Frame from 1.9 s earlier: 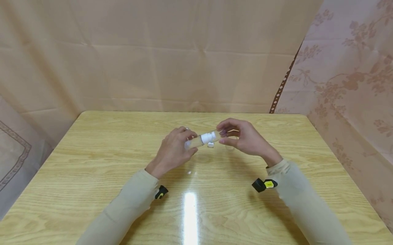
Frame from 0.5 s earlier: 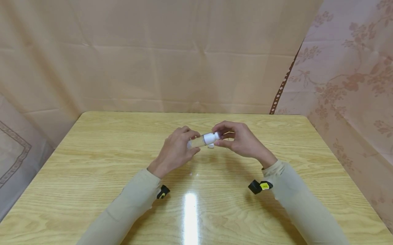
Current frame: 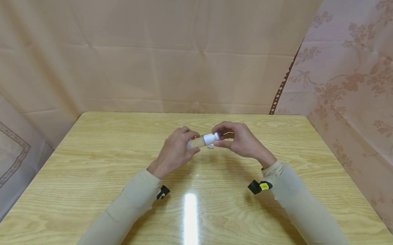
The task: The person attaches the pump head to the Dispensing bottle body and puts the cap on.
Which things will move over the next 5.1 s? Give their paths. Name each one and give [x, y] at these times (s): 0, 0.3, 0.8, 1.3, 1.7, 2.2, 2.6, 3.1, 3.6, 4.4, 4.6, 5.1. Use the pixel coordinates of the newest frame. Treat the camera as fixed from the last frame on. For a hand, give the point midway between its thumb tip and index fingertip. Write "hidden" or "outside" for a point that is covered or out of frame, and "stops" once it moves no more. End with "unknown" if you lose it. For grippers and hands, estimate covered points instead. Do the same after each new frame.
clear bottle with white pump head: [202, 141] [202, 141] [202, 141] [202, 141] [202, 140] [202, 140] [201, 141] [201, 139] [202, 139] [199, 140] [195, 140] [180, 126]
clear plastic cap: [218, 136] [218, 136] [218, 137] [218, 136] [218, 135] [218, 135] [217, 135] [217, 135] [218, 135] [214, 135] [210, 135] [187, 114]
left hand: [200, 144] [200, 145] [201, 145] [202, 144] [201, 143] [201, 142] [201, 144] [201, 143] [202, 142] [200, 144] [196, 144] [182, 130]

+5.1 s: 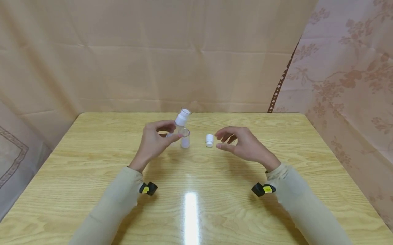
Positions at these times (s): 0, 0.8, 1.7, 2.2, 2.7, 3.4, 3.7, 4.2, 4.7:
clear bottle with white pump head: [177, 126] [171, 122] stops
clear plastic cap: [185, 114] [171, 109] stops
left hand: [180, 130] [174, 123] [175, 123] [174, 121] [169, 124] [171, 134] [177, 137] [184, 137] [187, 136]
right hand: [216, 142] [213, 150] [210, 153] [211, 155] [210, 155] [211, 152] stops

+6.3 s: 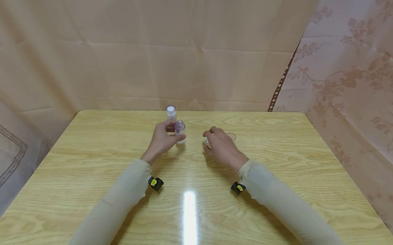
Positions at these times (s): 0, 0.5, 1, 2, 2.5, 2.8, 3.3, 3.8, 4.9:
clear dispensing bottle body: [181, 132] [181, 132] [181, 132] [184, 133] [186, 132] [187, 132] [189, 133] [190, 136] [194, 138]
white pump head: [208, 142] [207, 142] [207, 141] [209, 140] [215, 137] [217, 134] [219, 131] [219, 132] [216, 128]
left hand: [184, 130] [184, 130] [184, 129] [189, 131] [191, 132] [191, 133] [193, 134] [195, 137] [197, 140]
right hand: [204, 142] [205, 142] [207, 144] [208, 140] [212, 136] [213, 134] [216, 129] stops

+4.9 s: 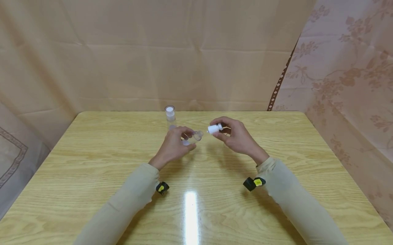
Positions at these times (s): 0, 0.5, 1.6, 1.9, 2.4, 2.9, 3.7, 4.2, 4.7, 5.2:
white pump head: [214, 129] [213, 128] [209, 130] [209, 131] stops
right hand: [213, 130] [212, 130] [209, 132] [208, 132] [208, 133] [208, 134] stops

